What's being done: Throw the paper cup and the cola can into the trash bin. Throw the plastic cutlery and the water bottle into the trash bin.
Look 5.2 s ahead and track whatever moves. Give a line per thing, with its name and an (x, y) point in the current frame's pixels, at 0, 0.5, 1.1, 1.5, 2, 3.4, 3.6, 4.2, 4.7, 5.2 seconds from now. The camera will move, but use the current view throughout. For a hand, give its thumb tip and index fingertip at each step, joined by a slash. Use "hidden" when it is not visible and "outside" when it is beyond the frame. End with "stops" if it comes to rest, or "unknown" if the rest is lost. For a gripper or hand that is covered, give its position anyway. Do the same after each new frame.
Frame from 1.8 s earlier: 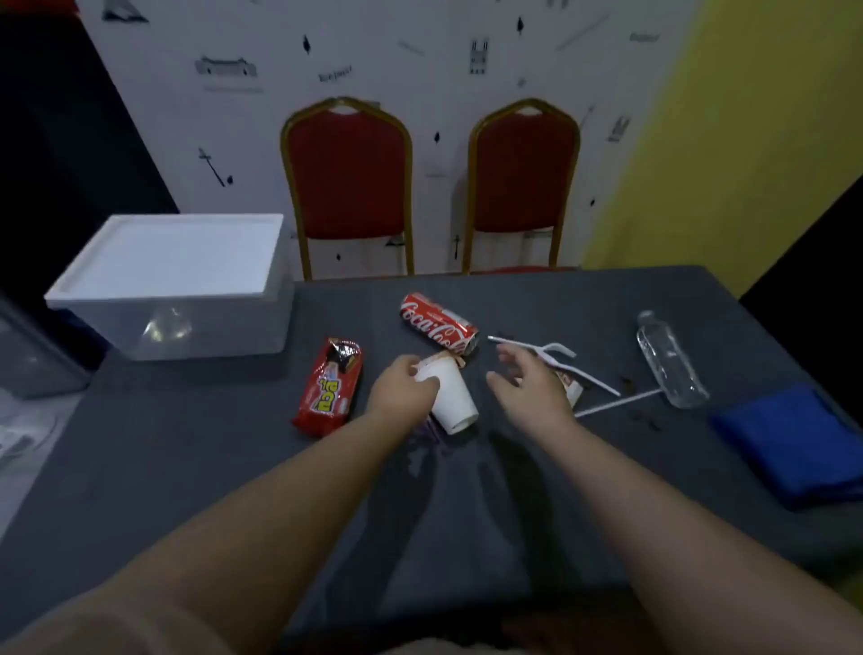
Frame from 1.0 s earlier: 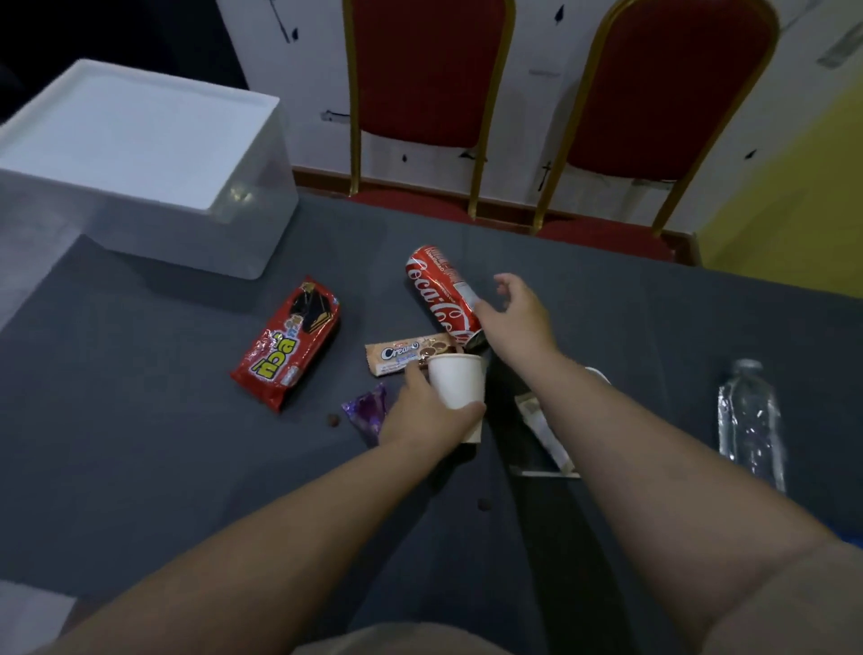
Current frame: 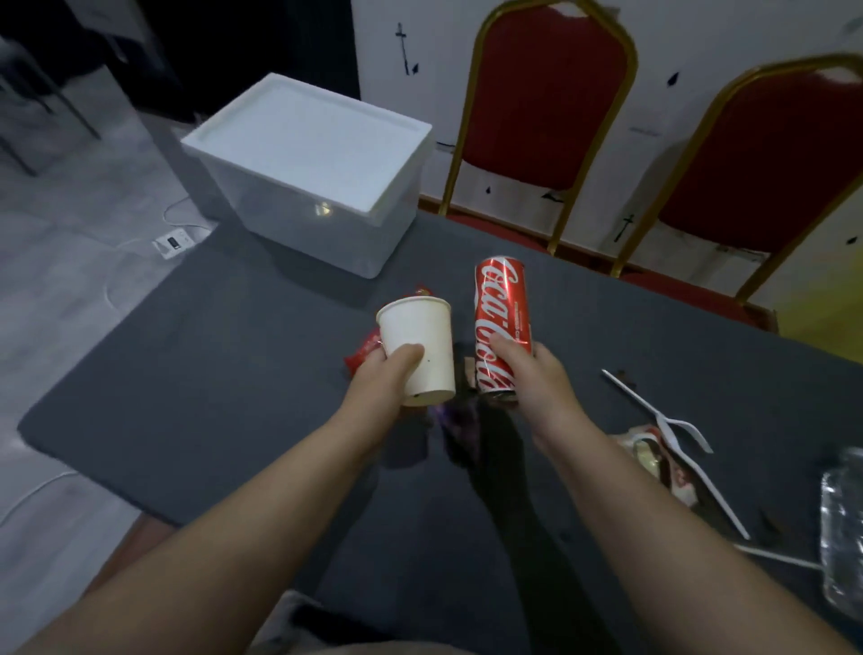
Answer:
white paper cup: (419, 350) (125, 304) (8, 294) (66, 306) (130, 334) hidden hidden hidden hidden hidden
red Coca-Cola can: (502, 328) (198, 304) (72, 280) (135, 309) (146, 332) hidden hidden hidden hidden hidden
wrapped white straw: (779, 556) (779, 556) (779, 556) (779, 556) (779, 556) (779, 556) (779, 556) (779, 556) outside outside
left hand: (418, 347)/(417, 350) (116, 298)/(129, 304) outside/(15, 301) (51, 289)/(72, 315) (116, 330)/(116, 336) (405, 372)/(405, 344) (455, 395)/(457, 364) (630, 469)/(638, 444) (714, 546)/(721, 522) (685, 514)/(691, 511)
right hand: (494, 331)/(497, 333) (164, 305)/(201, 304) (35, 276)/(65, 286) (105, 296)/(137, 318) (169, 315)/(202, 326) (485, 418)/(495, 407) (535, 460)/(546, 450) (735, 554)/(739, 544) (859, 578)/(861, 571) (835, 542)/(829, 524)

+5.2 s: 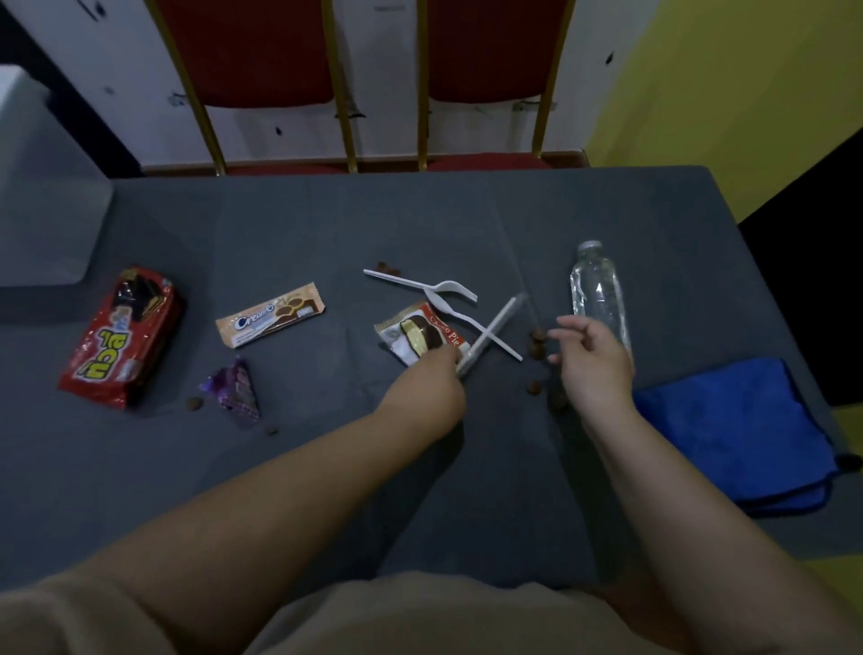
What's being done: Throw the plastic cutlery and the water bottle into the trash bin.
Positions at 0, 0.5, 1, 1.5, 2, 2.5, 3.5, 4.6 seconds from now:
wrapped white straw: (472, 354) (389, 335) (346, 303) (315, 308) (417, 320) (435, 309) (121, 369) outside
white plastic spoon: (469, 321) (466, 298) (344, 317) (314, 312) (409, 320) (432, 314) (125, 368) outside
white plastic fork: (421, 285) (421, 285) (411, 275) (405, 283) (414, 346) (444, 324) (155, 375) outside
clear plastic water bottle: (599, 300) (599, 300) (599, 300) (599, 300) (599, 300) (599, 300) (193, 363) outside
left hand: (450, 368)/(461, 362) (420, 309)/(420, 317) (353, 280)/(370, 301) (336, 281)/(338, 296) (429, 277)/(456, 325) (459, 280)/(468, 298) (125, 310)/(139, 350) outside
right hand: (565, 330)/(556, 318) (484, 330)/(482, 332) (432, 280)/(433, 262) (420, 281)/(417, 277) (426, 329)/(415, 329) (568, 308)/(624, 261) (168, 372)/(208, 341) outside

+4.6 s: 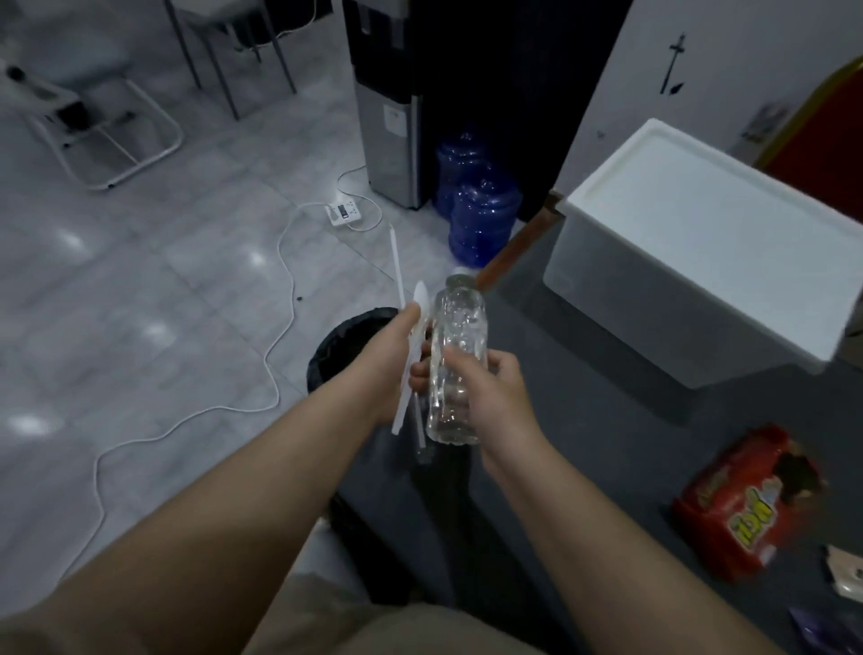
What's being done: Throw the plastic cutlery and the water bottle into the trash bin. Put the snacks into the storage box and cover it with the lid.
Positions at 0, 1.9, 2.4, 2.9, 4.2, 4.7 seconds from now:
clear plastic water bottle: (456, 361) (373, 393) hidden hidden hidden hidden
clear plastic storage box: (681, 311) (681, 311) (681, 311) (681, 311) (656, 296) (648, 343)
white box lid: (721, 236) (721, 236) (721, 236) (721, 236) (712, 226) (704, 270)
left hand: (423, 301)/(436, 349) (364, 383)/(366, 389) (346, 347)/(352, 350) (416, 264)/(433, 264) (599, 206)/(582, 180) (579, 249)/(568, 217)
right hand: (442, 347)/(455, 350) (371, 386)/(375, 398) (376, 358)/(390, 361) (436, 271)/(452, 262) (807, 311)/(850, 310) (799, 382)/(853, 367)

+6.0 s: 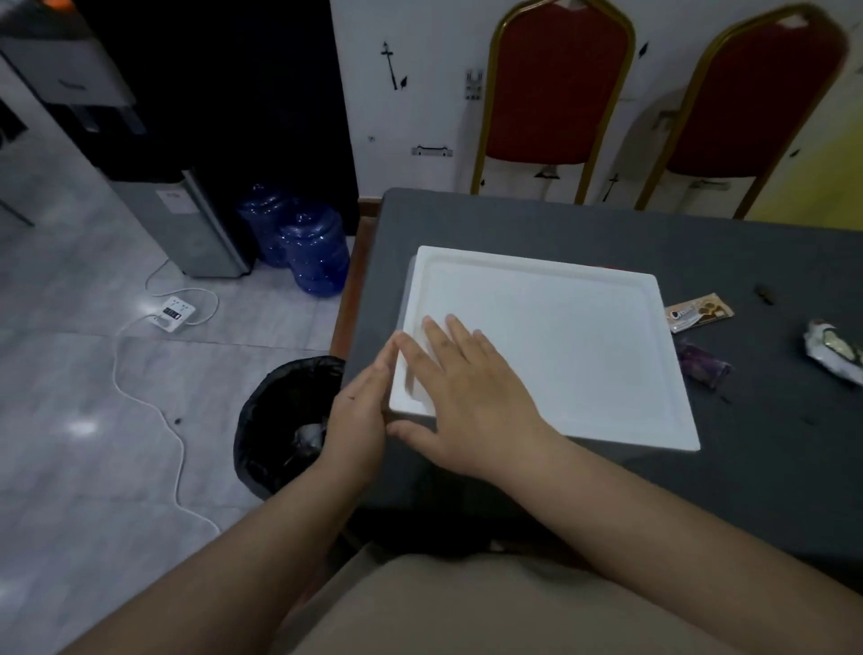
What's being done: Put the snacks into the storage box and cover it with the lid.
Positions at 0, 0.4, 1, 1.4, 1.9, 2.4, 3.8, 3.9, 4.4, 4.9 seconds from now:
white box lid: (542, 346) (542, 348) (542, 345) (550, 344) (591, 289) (765, 138) (482, 257) stops
red snack pack: (604, 309) (604, 309) (604, 309) (604, 309) (604, 309) (604, 309) (604, 309) (604, 309) (614, 302) (631, 296)
left hand: (391, 360)/(405, 333) (394, 376)/(400, 338) (403, 369)/(397, 324) (402, 365)/(409, 318) (427, 303)/(429, 260) (434, 250)/(444, 242) (434, 263)/(444, 258) stops
right hand: (387, 416)/(401, 318) (389, 419)/(385, 339) (388, 414)/(386, 346) (441, 434)/(417, 375) (490, 336)/(481, 234) outside (595, 248)/(597, 240) (613, 257)/(627, 242) (609, 307)/(626, 307) (608, 298)/(637, 298)

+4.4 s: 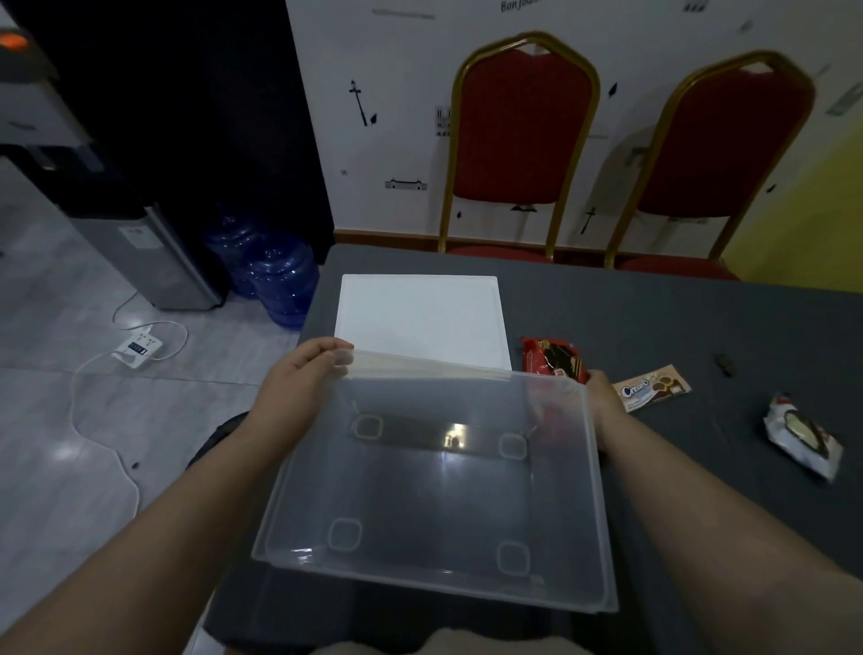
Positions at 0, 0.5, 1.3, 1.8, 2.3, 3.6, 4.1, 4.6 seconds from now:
red snack pack: (557, 382) (571, 380) (373, 474) (367, 481) (370, 472) stops
white Choco Pie packet: (802, 436) (802, 436) (802, 436) (802, 436) (802, 436) (791, 425) (779, 423) (778, 444)
left hand: (342, 356)/(354, 349) (344, 354)/(355, 348) (344, 356)/(350, 347) (335, 359)/(339, 352) (336, 355)/(348, 354) (658, 393)/(649, 372) (652, 389)/(640, 367) (654, 400)/(638, 388)
right hand: (551, 387)/(574, 382) (548, 381)/(582, 378) (365, 451)/(378, 445) (356, 466)/(394, 480) (409, 420)/(418, 440) (800, 428)/(795, 410) (761, 426)/(794, 408) (747, 426)/(775, 434)

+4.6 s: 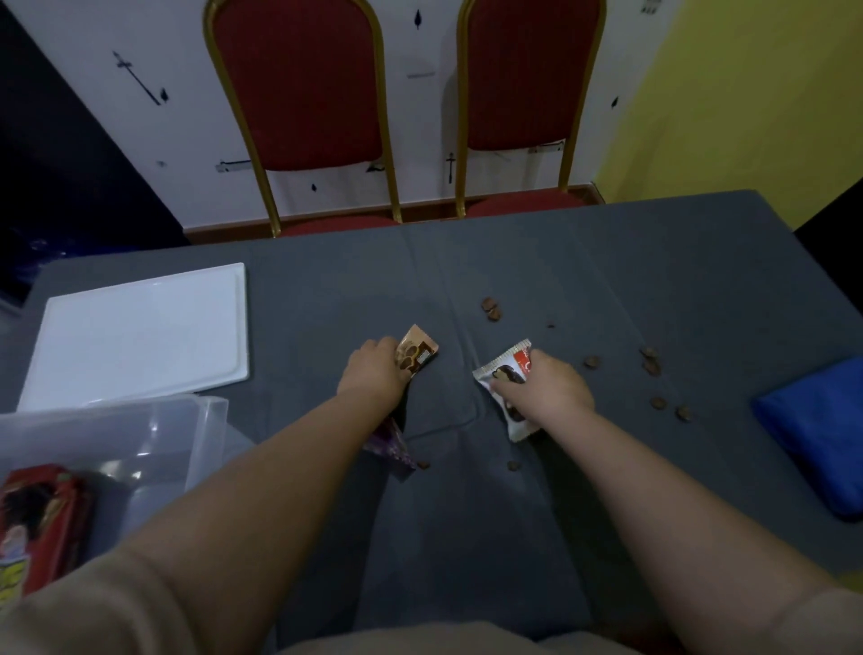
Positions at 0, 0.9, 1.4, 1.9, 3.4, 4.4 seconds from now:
beige wafer bar packet: (409, 355) (54, 411) (69, 506) (126, 509) (105, 533) (105, 533)
white Choco Pie packet: (512, 388) (183, 399) (156, 488) (187, 489) (167, 502) (167, 502)
left hand: (406, 366)/(395, 356) (51, 397)/(74, 394) (68, 496)/(83, 497) (95, 515)/(111, 497) (80, 510)/(103, 447) (356, 430)/(359, 388)
right hand: (488, 374)/(523, 374) (185, 340)/(190, 350) (167, 460)/(172, 457) (176, 460)/(218, 467) (66, 512)/(76, 445) (394, 453)/(395, 435)

